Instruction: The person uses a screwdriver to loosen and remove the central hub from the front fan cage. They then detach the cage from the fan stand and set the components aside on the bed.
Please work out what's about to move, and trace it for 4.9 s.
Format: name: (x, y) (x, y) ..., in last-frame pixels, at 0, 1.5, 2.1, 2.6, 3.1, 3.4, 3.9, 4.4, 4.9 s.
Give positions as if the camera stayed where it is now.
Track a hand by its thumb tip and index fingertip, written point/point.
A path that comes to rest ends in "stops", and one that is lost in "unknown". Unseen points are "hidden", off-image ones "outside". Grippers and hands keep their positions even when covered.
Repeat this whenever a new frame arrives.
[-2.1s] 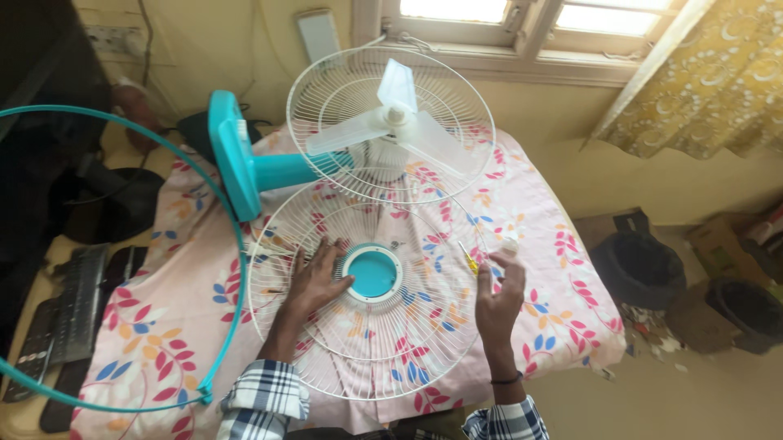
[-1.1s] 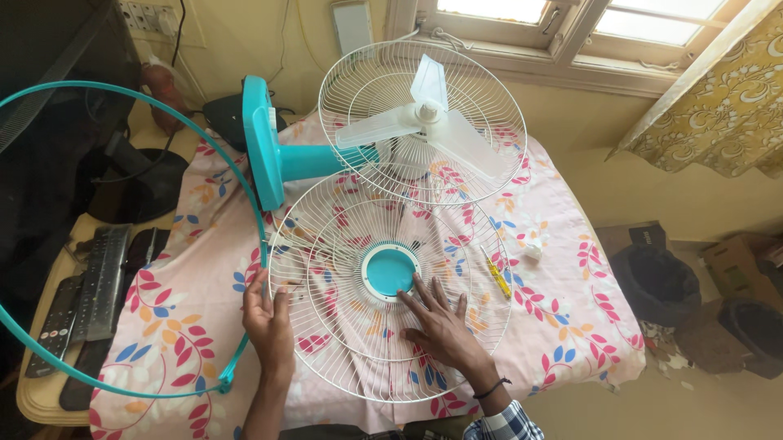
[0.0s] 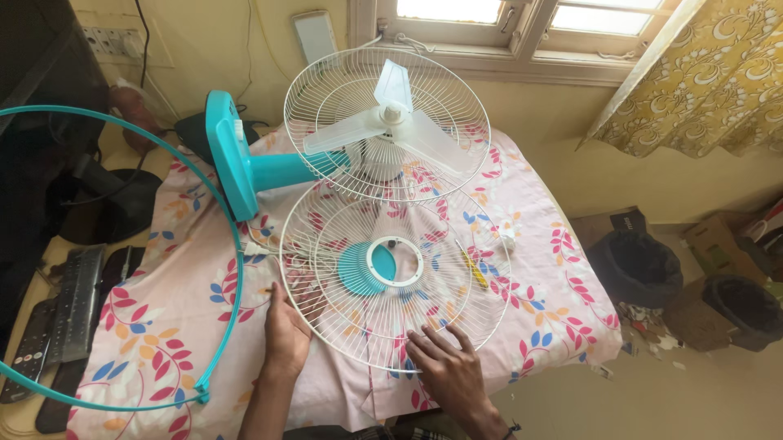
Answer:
white wire front fan cage: (395, 263) (453, 245) (489, 224) (482, 211) stops
round teal hub cap: (366, 269) (366, 269) (397, 277) (410, 276) (419, 283) (432, 272) (472, 224) (477, 221) (479, 226)
left hand: (276, 284)/(302, 273) (388, 318)/(381, 288) (381, 311)/(395, 296) (396, 308)/(411, 294) (396, 310)/(414, 299) (406, 291)/(419, 282) (400, 276)/(406, 258) (380, 274)/(381, 261) (414, 254)/(394, 247)
right hand: (416, 357)/(409, 344) (468, 335)/(463, 330) (490, 295)/(488, 291) (477, 278)/(474, 272) (441, 313)/(440, 291) (451, 289)/(453, 283) (479, 237)/(479, 239) (464, 247)/(471, 242) (478, 259)/(485, 249)

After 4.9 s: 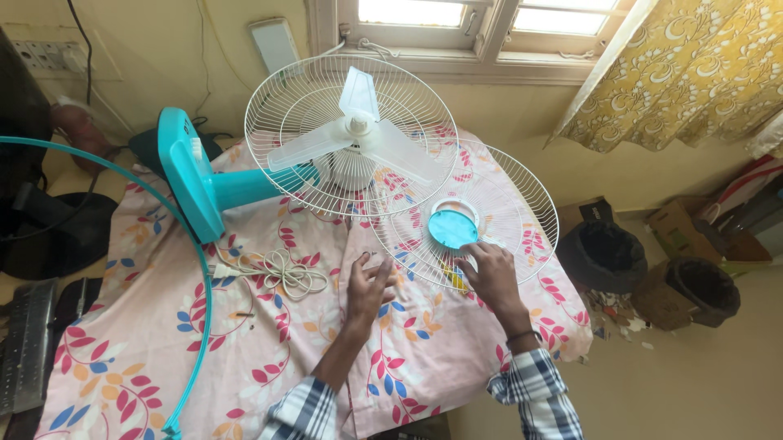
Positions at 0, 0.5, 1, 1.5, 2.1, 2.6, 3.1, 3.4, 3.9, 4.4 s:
white wire front fan cage: (456, 219) (453, 218) (453, 222) (440, 235) (446, 242) (475, 210) (460, 192) (465, 192) (487, 240) (415, 286)
round teal hub cap: (453, 229) (447, 225) (446, 232) (431, 245) (436, 248) (462, 215) (450, 196) (455, 195) (473, 237) (402, 293)
left hand: (389, 262)/(369, 255) (395, 256)/(378, 246) (378, 264)/(366, 251) (361, 265)/(352, 253) (363, 266)/(356, 254) (356, 275)/(357, 265) (356, 279)/(357, 267) (353, 280)/(354, 270) (360, 279)/(352, 264) (312, 313)/(302, 296)
right hand: (454, 262)/(460, 252) (458, 245)/(457, 245) (459, 259)/(466, 241) (441, 333)/(449, 306) (439, 330)/(436, 325) (461, 282)/(459, 277) (448, 255)/(449, 247) (452, 254)/(455, 250) (462, 323)/(462, 320) (424, 419)/(417, 400)

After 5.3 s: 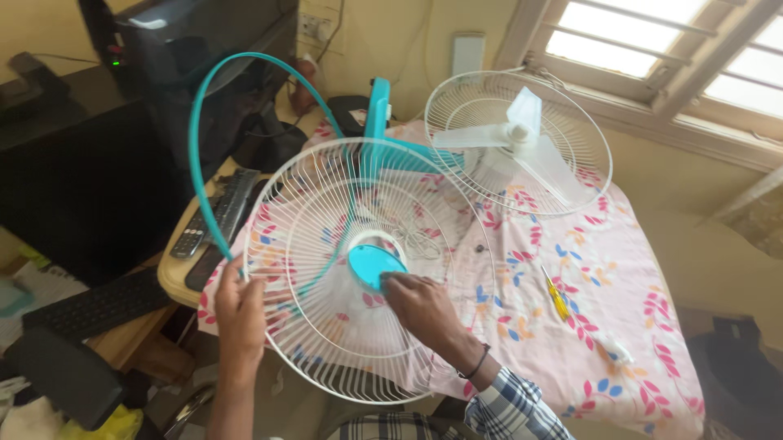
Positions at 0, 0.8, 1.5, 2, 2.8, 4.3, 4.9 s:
white wire front fan cage: (373, 262) (278, 161) (286, 131) (288, 139) stops
round teal hub cap: (377, 268) (370, 200) (358, 202) (344, 217) (347, 225) stops
teal table fan with white blades and rear cage: (475, 161) (475, 161) (475, 161) (475, 161) (475, 161) (489, 190) (484, 209)
left hand: (260, 277)/(258, 255) (195, 226)/(148, 191) (240, 138)/(207, 121) (283, 166)/(277, 158) (420, 234)/(414, 224) (450, 234)/(447, 205) (443, 251)/(440, 233)
right hand: (384, 297)/(387, 288) (384, 219)/(385, 220) (366, 225)/(375, 223) (356, 239)/(359, 228) (510, 240)/(504, 235) (570, 279)/(601, 258) (549, 315)/(583, 297)

